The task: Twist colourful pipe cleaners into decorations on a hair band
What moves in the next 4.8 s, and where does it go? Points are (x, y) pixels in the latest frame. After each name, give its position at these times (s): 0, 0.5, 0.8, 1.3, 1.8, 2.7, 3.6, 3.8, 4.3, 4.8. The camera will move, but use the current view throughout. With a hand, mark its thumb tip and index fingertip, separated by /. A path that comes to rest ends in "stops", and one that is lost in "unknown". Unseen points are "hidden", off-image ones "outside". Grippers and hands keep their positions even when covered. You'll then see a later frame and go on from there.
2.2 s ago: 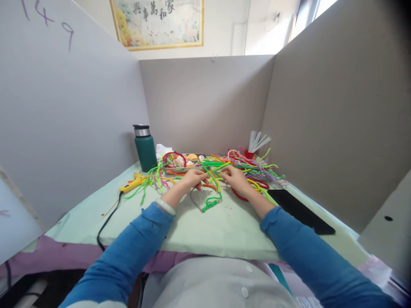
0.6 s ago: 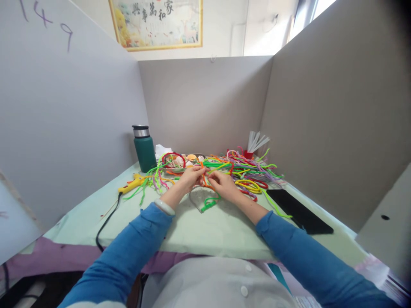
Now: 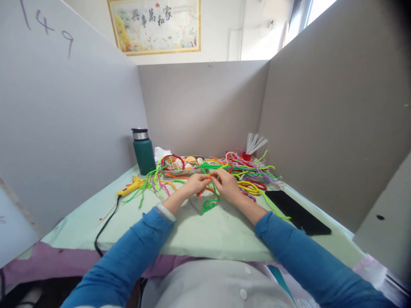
right hand: (213, 178)/(211, 176) (213, 181)/(212, 180) (213, 181)/(212, 181) (212, 182)/(211, 183) (212, 183)/(212, 184) (213, 178)/(212, 179) (212, 179)/(210, 179) (211, 181)/(210, 181) (210, 179)/(212, 181) (209, 178)/(213, 185)

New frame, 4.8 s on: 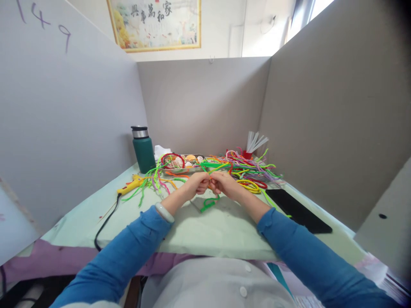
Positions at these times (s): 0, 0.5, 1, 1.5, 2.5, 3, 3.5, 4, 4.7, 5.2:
left hand: (210, 179)/(203, 181) (210, 176)/(202, 180) (210, 176)/(211, 177) (212, 176)/(209, 178) (211, 174)/(206, 176) (210, 174)/(204, 179) (212, 175)/(209, 182) stops
right hand: (210, 175)/(214, 183) (213, 174)/(219, 181) (213, 174)/(211, 172) (213, 176)/(211, 175) (213, 176)/(210, 175) (212, 177)/(210, 177) (213, 175)/(211, 178) stops

